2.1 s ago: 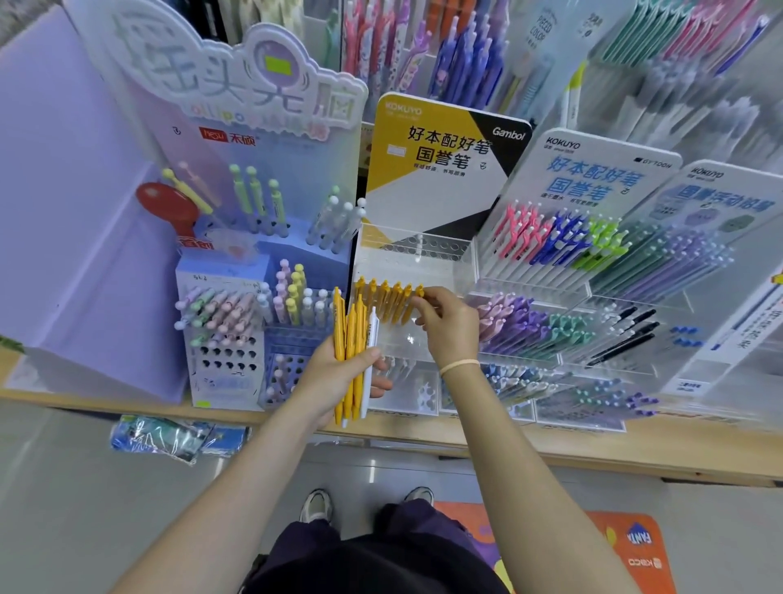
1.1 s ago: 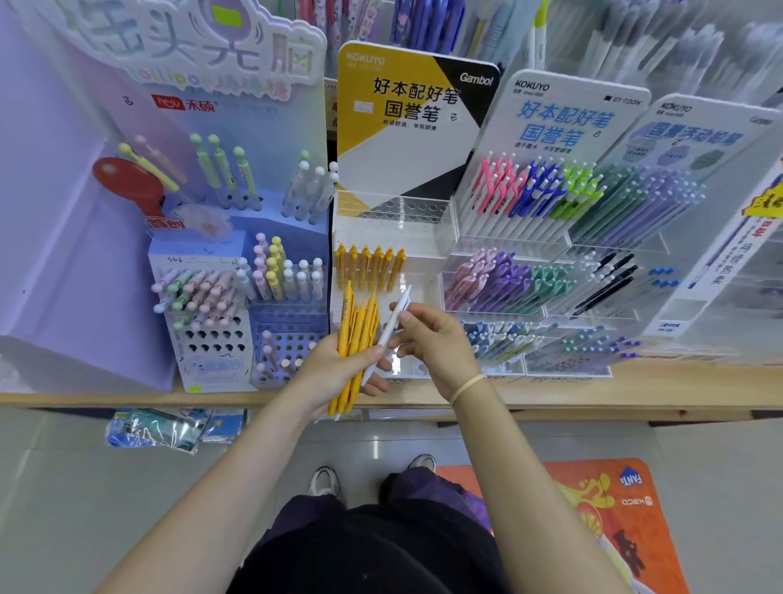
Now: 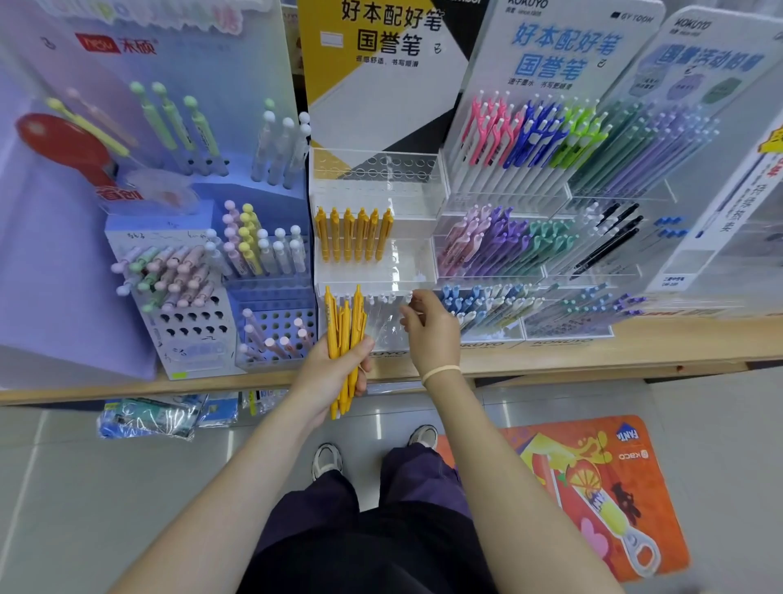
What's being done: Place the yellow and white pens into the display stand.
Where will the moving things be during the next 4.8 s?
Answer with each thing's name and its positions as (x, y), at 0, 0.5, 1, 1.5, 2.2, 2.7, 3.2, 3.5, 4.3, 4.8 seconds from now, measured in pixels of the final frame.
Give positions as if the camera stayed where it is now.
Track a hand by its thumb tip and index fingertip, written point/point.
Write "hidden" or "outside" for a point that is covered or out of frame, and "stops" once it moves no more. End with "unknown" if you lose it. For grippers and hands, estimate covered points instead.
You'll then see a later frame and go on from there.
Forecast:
first bunch of yellow and white pens: (344, 349) (350, 340) (353, 304) (337, 286) (341, 282) (342, 289) (341, 292) (350, 289) (341, 291) (342, 289)
yellow pen: hidden hidden (385, 284) (435, 207) (397, 218) (404, 222) stops
yellow pen: hidden hidden hidden hidden hidden (361, 281) (427, 234) (424, 220) (408, 224) (406, 231)
white pen: hidden hidden hidden hidden (348, 254) (356, 265) (359, 269) (367, 265) (355, 263) (358, 260)
left hand: (371, 338)/(366, 349) (376, 327)/(378, 331) (388, 292)/(386, 294) (362, 256)/(363, 260) (362, 263)/(368, 258) (369, 272)/(377, 268) (374, 265)/(371, 266) (379, 271)/(386, 272) (366, 270)/(379, 273) (371, 277)/(383, 280)
right hand: (407, 308)/(408, 302) (407, 316)/(399, 319) (394, 262)/(391, 266) (441, 207)/(440, 204) (399, 227)/(400, 217) (379, 238)/(375, 240) (452, 214)/(455, 211) (437, 212)/(440, 203) (408, 212)/(413, 202) (421, 220)/(418, 223)

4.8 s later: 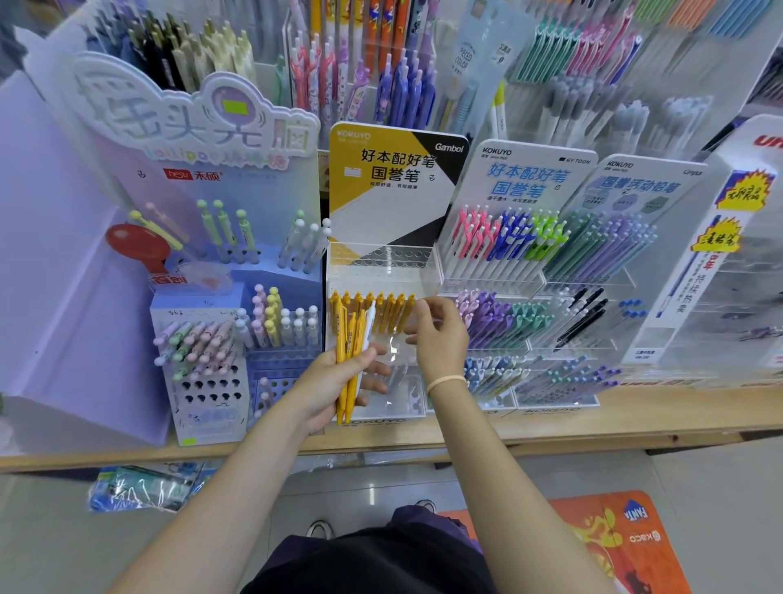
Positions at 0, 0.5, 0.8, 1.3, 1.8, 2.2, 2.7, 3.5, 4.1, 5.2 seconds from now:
first bunch of yellow and white pens: (351, 361) (374, 388) (375, 396) (358, 393) (370, 367) (365, 359) (361, 362) (367, 366) (364, 408) (363, 419)
yellow pen: hidden (376, 372) (388, 375) (420, 329) (433, 313) (418, 308) (417, 310) hidden hidden hidden
white pen: (366, 337) (388, 385) (394, 396) (371, 387) (381, 358) (376, 349) (374, 351) (395, 344) (417, 384) (424, 380)
left hand: (377, 351)/(387, 354) (396, 382)/(403, 379) (401, 393)/(402, 387) (376, 382)/(380, 384) (384, 356)/(388, 352) (379, 347)/(383, 342) (375, 349)/(380, 342) (395, 358)/(395, 351) (386, 394)/(390, 390) (384, 402)/(390, 397)
right hand: (420, 303)/(417, 305) (402, 331)/(394, 328) (401, 342)/(394, 341) (458, 316)/(455, 312) (450, 301)/(446, 300) (425, 297)/(419, 290) (425, 297)/(419, 295) (396, 323)/(395, 338) (442, 362)/(433, 356) (434, 374)/(427, 363)

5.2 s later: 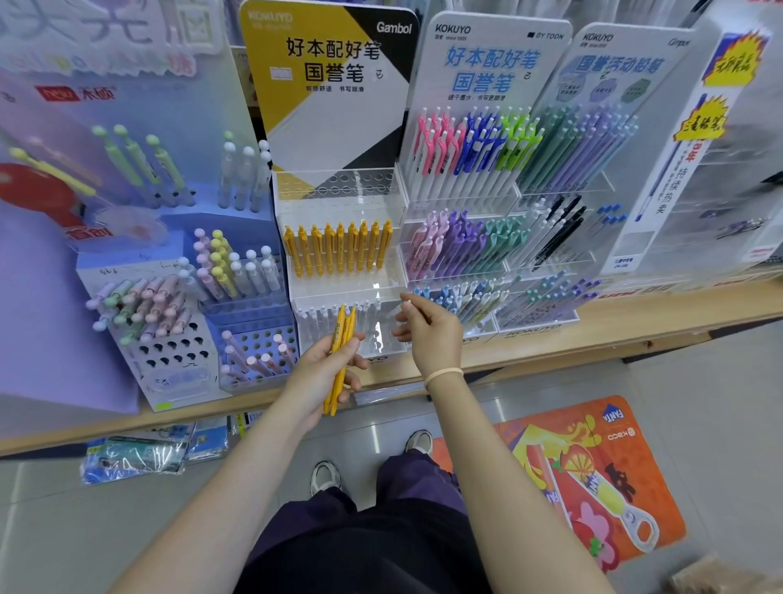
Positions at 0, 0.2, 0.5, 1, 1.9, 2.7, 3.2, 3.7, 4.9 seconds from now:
first bunch of yellow and white pens: (339, 360) (337, 360) (330, 360) (332, 355) (328, 352) (326, 346) (332, 347) (348, 330) hidden
white pen: (399, 314) (389, 312) (380, 312) (385, 311) (388, 312) (383, 313) (384, 313) hidden hidden
yellow pen: hidden hidden hidden hidden hidden (332, 344) (338, 345) (362, 326) (406, 221)
yellow pen: hidden hidden hidden hidden hidden (321, 345) (326, 346) (344, 327) (347, 275)
left hand: (359, 340)/(366, 335) (356, 340)/(364, 335) (346, 336)/(357, 334) (346, 331)/(360, 330) (341, 329)/(357, 325) (337, 322)/(355, 320) (344, 330)/(359, 322) (376, 314)/(380, 317) (356, 249)/(374, 259)
right hand: (409, 306)/(401, 295) (400, 303)/(393, 294) (392, 294)/(383, 290) (393, 287)/(390, 291) (398, 298)/(395, 296) (391, 298)/(388, 294) (393, 302)/(388, 297) (383, 288)/(377, 298) (419, 195)/(415, 193)

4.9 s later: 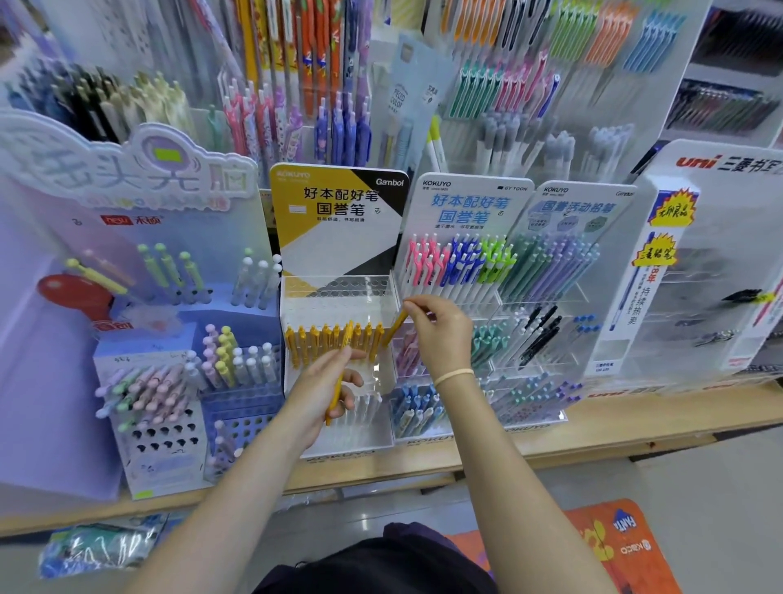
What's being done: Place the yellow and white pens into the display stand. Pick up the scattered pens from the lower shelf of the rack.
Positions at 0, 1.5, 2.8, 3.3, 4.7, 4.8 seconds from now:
yellow pen: (339, 372) (344, 373) (286, 345) (287, 352) hidden hidden
left hand: (349, 348)/(365, 357) (346, 349)/(366, 357) (256, 384)/(240, 340) (257, 387)/(242, 342) (754, 592)/(717, 549) (730, 563)/(698, 528)
right hand: (407, 304)/(404, 302) (365, 322)/(361, 320) (302, 325)/(296, 321) (292, 339)/(292, 336) outside outside

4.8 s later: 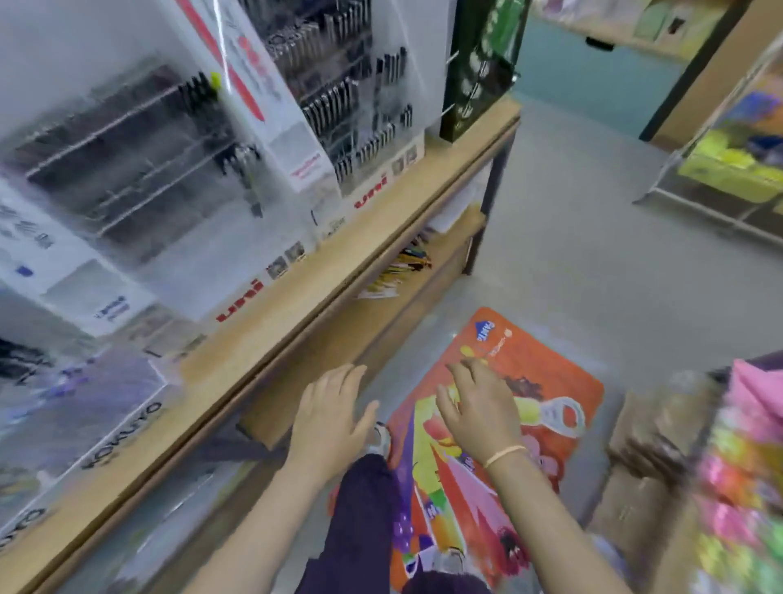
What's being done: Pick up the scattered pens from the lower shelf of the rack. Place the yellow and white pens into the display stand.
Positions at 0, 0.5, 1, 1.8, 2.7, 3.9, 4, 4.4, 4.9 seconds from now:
second bunch of yellow and white pens: (385, 284) (385, 284) (383, 279) (390, 272) (371, 302) (517, 323) (524, 378) outside hidden
left hand: (374, 397)/(361, 373) (377, 305)/(358, 298) (381, 272)/(350, 276) (386, 257)/(363, 261) (371, 286)/(361, 285) (521, 357)/(513, 346) (522, 378)/(520, 362) (214, 387)/(222, 385) outside
right hand: (442, 383)/(451, 379) (397, 305)/(413, 277) (383, 295)/(398, 256) (389, 287)/(406, 248) (392, 278)/(410, 252) (488, 282)/(483, 261) (478, 291)/(472, 288) (237, 402)/(246, 356) outside

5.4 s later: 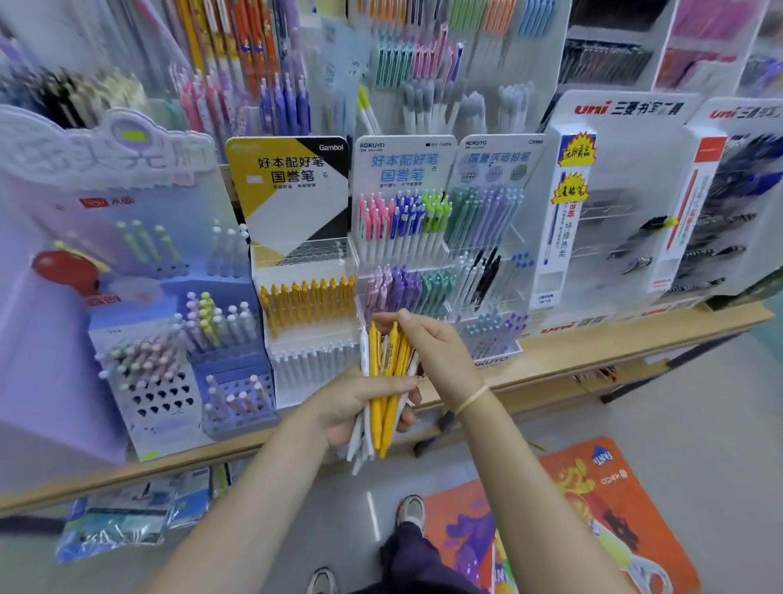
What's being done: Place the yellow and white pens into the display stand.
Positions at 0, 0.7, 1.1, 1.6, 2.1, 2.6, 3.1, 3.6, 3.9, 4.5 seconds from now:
second bunch of yellow and white pens: (383, 389) (357, 336) (298, 365) (256, 409) (205, 422) (201, 415) (204, 414) (205, 413) (203, 417) (224, 403)
white pen: (407, 382) (387, 292) (356, 307) (327, 357) (280, 368) (272, 368) (275, 374) (268, 373) (271, 381) hidden
left hand: (422, 389)/(419, 384) (389, 318)/(378, 322) (322, 338)/(327, 356) (279, 389)/(281, 398) (227, 400)/(234, 402) (222, 395)/(229, 396) (226, 395)/(234, 395) (224, 394)/(234, 391) (225, 400)/(233, 397) (249, 388)/(261, 386)
right hand: (403, 311)/(380, 316) (389, 265)/(389, 280) (366, 280)/(359, 279) (342, 349)/(339, 347) (291, 356)/(285, 353) (281, 351)/(280, 348) (281, 366)/(278, 364) (274, 362)/(271, 362) (277, 368)/(276, 366) (262, 342)/(256, 347)

